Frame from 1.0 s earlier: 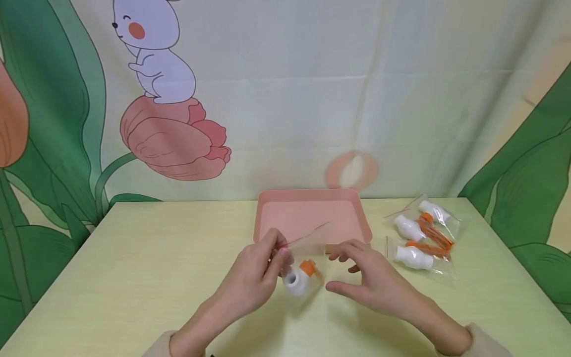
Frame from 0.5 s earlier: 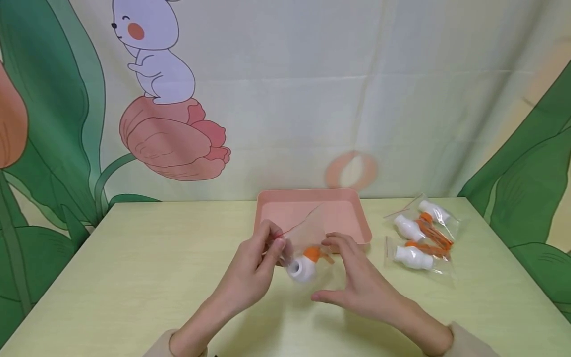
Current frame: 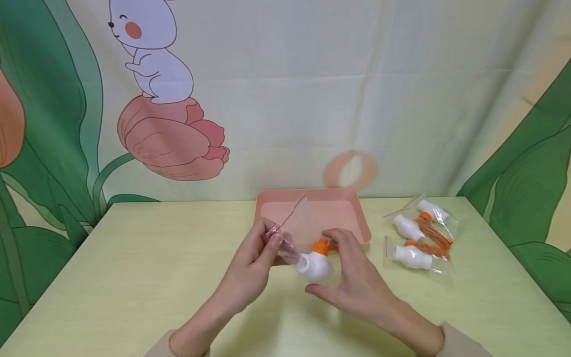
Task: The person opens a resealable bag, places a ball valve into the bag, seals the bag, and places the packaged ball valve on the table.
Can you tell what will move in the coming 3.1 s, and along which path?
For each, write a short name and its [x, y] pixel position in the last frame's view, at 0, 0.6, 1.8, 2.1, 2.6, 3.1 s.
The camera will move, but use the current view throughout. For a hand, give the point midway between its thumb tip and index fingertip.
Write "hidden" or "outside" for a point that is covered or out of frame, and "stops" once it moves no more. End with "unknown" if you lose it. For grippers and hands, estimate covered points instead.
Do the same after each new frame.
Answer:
clear resealable bag with white and orange ball valve: [314, 261] [325, 271] [406, 298] [427, 301] [450, 302] [454, 287]
left hand: [277, 231] [287, 242] [293, 266] [292, 271] [289, 276] [289, 279]
right hand: [305, 252] [318, 260] [397, 289] [414, 290] [430, 289] [434, 272]

